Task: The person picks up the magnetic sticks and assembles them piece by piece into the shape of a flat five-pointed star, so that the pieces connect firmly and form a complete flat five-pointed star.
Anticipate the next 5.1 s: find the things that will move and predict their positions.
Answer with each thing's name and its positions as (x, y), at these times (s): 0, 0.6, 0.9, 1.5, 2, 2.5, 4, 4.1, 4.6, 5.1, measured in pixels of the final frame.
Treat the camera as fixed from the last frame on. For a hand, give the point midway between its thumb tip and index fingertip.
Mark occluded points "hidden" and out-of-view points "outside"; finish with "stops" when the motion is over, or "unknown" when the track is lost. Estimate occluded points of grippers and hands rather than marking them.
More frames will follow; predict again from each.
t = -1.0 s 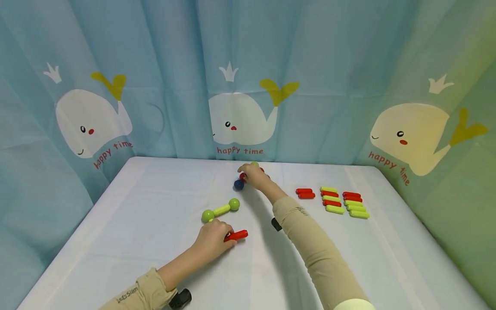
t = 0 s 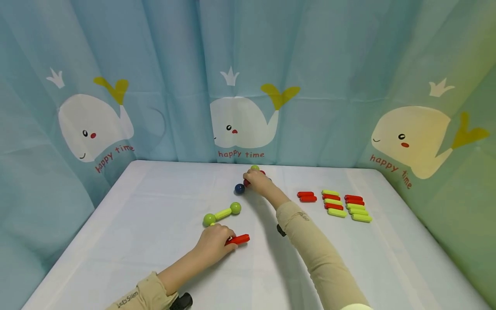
red magnetic ball: (246, 182) (253, 187) (257, 203) (257, 228) (255, 235) (256, 237) (237, 250) stops
red magnetic stick: (308, 199) (308, 199) (308, 199) (308, 199) (308, 199) (308, 199) (307, 199) (306, 199) (307, 202) (292, 208)
left hand: (245, 244) (246, 245) (245, 245) (245, 245) (245, 246) (246, 247) (231, 243) (236, 244) (248, 252) (248, 251)
right hand: (255, 183) (262, 188) (266, 204) (267, 229) (264, 237) (265, 240) (319, 199) (318, 199) (318, 204) (303, 210)

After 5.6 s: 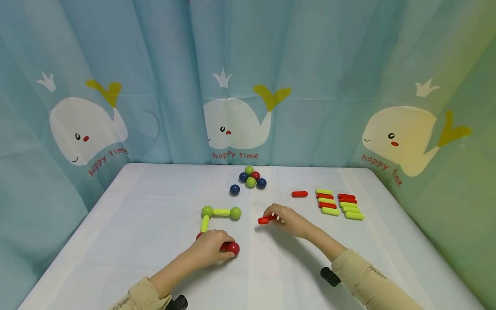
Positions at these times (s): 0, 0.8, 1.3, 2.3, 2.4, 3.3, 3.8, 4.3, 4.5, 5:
red magnetic stick: (267, 220) (248, 240) (246, 243) (245, 237) stops
dark blue magnetic ball: (261, 183) (261, 183) (261, 183) (261, 183) (261, 183) (261, 182) (264, 185) (267, 189) (266, 192) (262, 203)
right hand: (278, 220) (260, 241) (259, 242) (274, 219) (275, 214) (273, 184) (271, 184) (273, 191) (273, 191) (269, 203)

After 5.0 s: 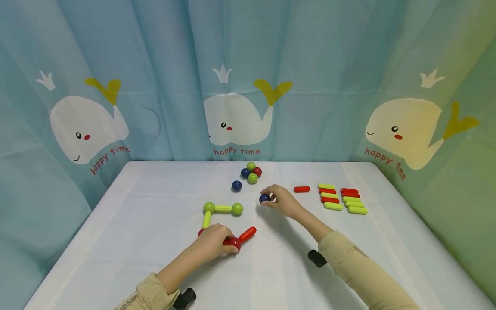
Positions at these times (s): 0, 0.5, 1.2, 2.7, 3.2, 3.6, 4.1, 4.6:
magnetic stick-and-ball assembly: (221, 224) (220, 224) (235, 220) (240, 219) (242, 220) (246, 219) (250, 219) (252, 218)
red magnetic ball: (235, 245) (235, 244) (247, 235) (256, 231) (257, 232) (263, 236) (267, 236) (268, 235)
red magnetic stick: (248, 234) (248, 234) (260, 225) (265, 220) (268, 221) stops
dark blue magnetic ball: (264, 199) (260, 221) (269, 214) (274, 211) (276, 211) (278, 214) (274, 212) (274, 206)
red magnetic stick: (302, 189) (302, 189) (302, 189) (293, 189) (271, 195) (267, 201) (260, 201) (262, 201)
left hand: (245, 247) (245, 247) (252, 228) (230, 207) (232, 208) (238, 208) (243, 207) (246, 219)
right hand: (271, 199) (268, 219) (277, 214) (303, 190) (278, 193) (275, 200) (270, 200) (278, 207)

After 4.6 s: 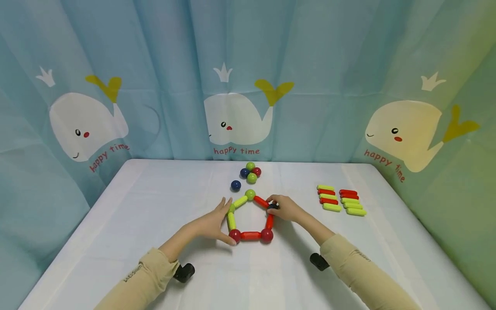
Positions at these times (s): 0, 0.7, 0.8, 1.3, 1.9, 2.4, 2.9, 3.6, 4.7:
red magnetic ball: (267, 235) (267, 242) (267, 242) (269, 242) (267, 240) (265, 238) (265, 240) (259, 245) (261, 239)
dark blue magnetic ball: (273, 207) (273, 211) (273, 211) (273, 210) (273, 209) (272, 210) (273, 212) (270, 217) (268, 212)
left hand: (244, 219) (250, 225) (255, 228) (282, 246) (280, 242) (250, 227) (245, 237) stops
right hand: (276, 207) (278, 211) (279, 212) (280, 213) (280, 212) (279, 212) (279, 213) (278, 219) (309, 203)

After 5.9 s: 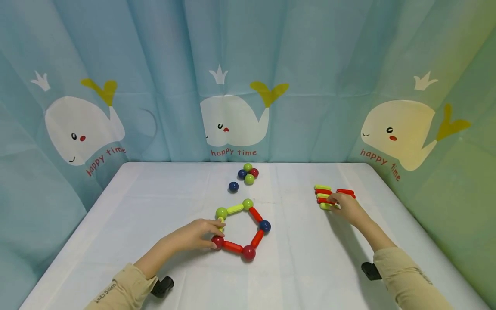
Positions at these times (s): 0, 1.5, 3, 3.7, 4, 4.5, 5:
magnetic stick-and-ball assembly: (240, 228) (235, 218) stops
red magnetic ball: (249, 253) hidden (212, 236) stops
red magnetic stick: (257, 239) (238, 237) hidden hidden hidden hidden (240, 236)
dark blue magnetic ball: (265, 226) (248, 237) stops
red magnetic stick: (256, 214) (255, 224) stops
red magnetic stick: (324, 200) (324, 200) (322, 201) (323, 200) (319, 197) (295, 206) (267, 235)
left hand: (229, 242) (251, 224) (260, 239) stops
right hand: (339, 206) (338, 208) (336, 201) (335, 203) (331, 201) (304, 207) (277, 235)

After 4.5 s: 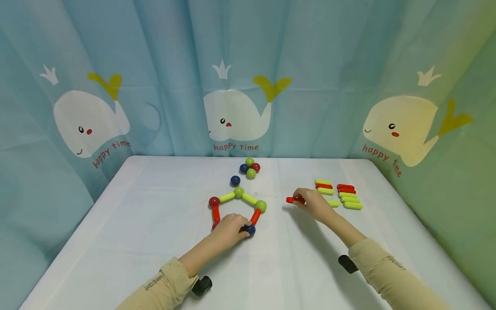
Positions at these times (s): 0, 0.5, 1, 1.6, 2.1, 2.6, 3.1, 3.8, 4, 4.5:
red magnetic ball: (214, 227) (214, 227) (214, 227) (214, 228) (214, 228) (214, 228) (214, 228) (213, 229) (212, 230) (204, 231)
dark blue magnetic ball: (250, 230) (250, 230) (250, 231) (250, 231) (251, 231) (251, 231) (251, 230) (250, 230) (248, 229) (240, 229)
red magnetic stick: (256, 217) (256, 217) (256, 217) (256, 217) (255, 217) (256, 218) (256, 217) (254, 215) (252, 216) (245, 216)
red magnetic stick: (295, 200) (267, 227) (263, 229) (265, 229) (265, 229) (265, 229) (265, 228) (265, 226) (262, 225) (255, 225)
lime green magnetic stick: (332, 203) (332, 203) (332, 203) (332, 203) (328, 203) (315, 203) (276, 209) (268, 213) (265, 213) (259, 213)
right hand: (304, 202) (278, 229) (275, 228) (329, 203) (338, 205) (325, 206) (286, 211) (275, 212) (273, 212) (266, 211)

